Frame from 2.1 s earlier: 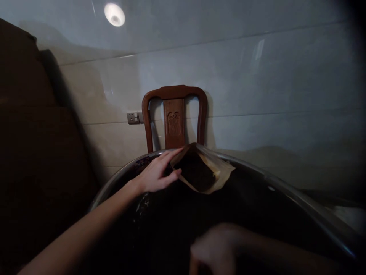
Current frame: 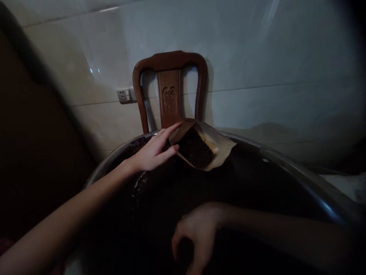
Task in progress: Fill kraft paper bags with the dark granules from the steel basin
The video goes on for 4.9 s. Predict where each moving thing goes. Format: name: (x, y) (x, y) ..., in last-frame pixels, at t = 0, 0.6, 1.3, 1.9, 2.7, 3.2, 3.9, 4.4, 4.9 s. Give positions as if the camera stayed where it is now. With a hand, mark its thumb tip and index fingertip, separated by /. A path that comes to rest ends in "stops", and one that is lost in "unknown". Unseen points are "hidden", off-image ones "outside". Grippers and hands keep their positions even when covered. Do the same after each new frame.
red kraft paper bag: (200, 146) (199, 146) (187, 136) (188, 143) (179, 141) (180, 139) (185, 141) (188, 143) (182, 146)
left hand: (179, 149)/(182, 124) (178, 148)/(181, 124) (179, 151)/(182, 124) (174, 144)/(177, 121) (161, 130)/(163, 116) (165, 140)/(165, 126) (166, 139)/(175, 127) (180, 138)/(178, 134) (163, 140)/(162, 140)

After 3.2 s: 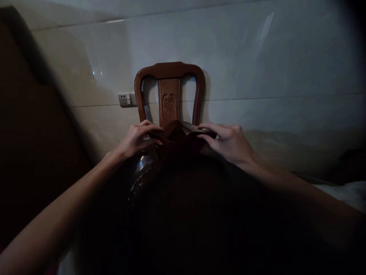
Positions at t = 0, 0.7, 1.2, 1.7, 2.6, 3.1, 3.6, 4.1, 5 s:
red kraft paper bag: (178, 144) (182, 146) (185, 147) (179, 150) stops
left hand: (164, 144)/(164, 130) (165, 143)/(173, 132) (178, 142)/(177, 139) (161, 144)/(161, 144) (170, 153)/(172, 152) (172, 151)/(171, 149) (169, 154)/(170, 154) (165, 149)/(169, 149) (162, 142)/(156, 142)
right hand: (201, 135)/(195, 130) (201, 137)/(196, 136) (197, 142)/(192, 141) (200, 144)/(198, 144) (188, 154)/(181, 156) (187, 152)/(183, 154) (186, 157)/(181, 158) (188, 151)/(184, 152) (194, 144)/(193, 144)

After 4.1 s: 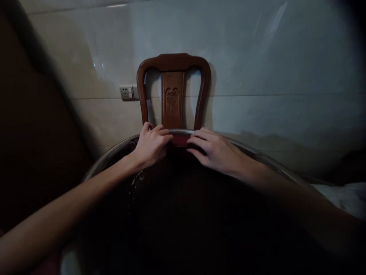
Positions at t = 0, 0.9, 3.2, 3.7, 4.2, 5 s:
red kraft paper bag with yellow label: hidden hidden hidden hidden (177, 54) (184, 124)
left hand: (167, 144)/(171, 145) (164, 137)/(158, 137) unknown
right hand: (191, 148)/(187, 148) (197, 140)/(196, 140) unknown

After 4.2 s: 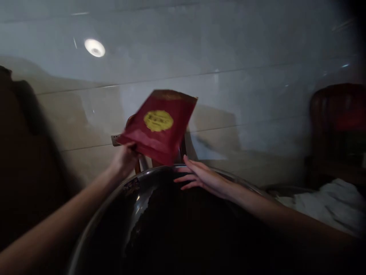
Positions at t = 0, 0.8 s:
red kraft paper bag with yellow label: (159, 125) (173, 167)
left hand: (139, 138)/(142, 141) (164, 174)/(164, 174)
right hand: (182, 159)/(176, 163) (191, 169)/(192, 171)

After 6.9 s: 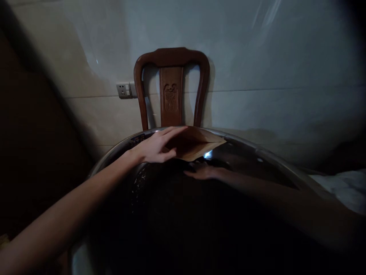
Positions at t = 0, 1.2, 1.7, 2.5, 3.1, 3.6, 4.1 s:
red kraft paper bag with yellow label: (193, 144) (184, 144) (185, 146) (185, 147) (190, 146) stops
left hand: (178, 150)/(190, 127) (176, 162)/(186, 124) stops

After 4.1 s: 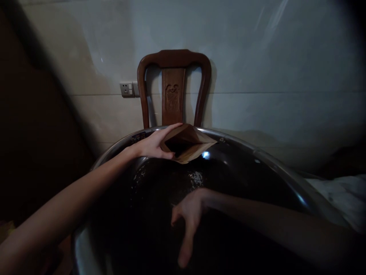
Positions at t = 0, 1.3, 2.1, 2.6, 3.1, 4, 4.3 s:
red kraft paper bag with yellow label: (188, 144) (183, 152) (191, 152) (191, 152) (191, 152) (185, 148) (185, 155)
left hand: (176, 157)/(185, 124) (175, 164)/(188, 130) (177, 165)/(189, 130) (177, 165)/(190, 130) (177, 166)/(190, 130) (175, 166)/(191, 133) (175, 165)/(192, 133)
right hand: (174, 247)/(169, 219) (179, 149)/(178, 148) (177, 204)/(186, 205) (170, 221)/(176, 228) unknown

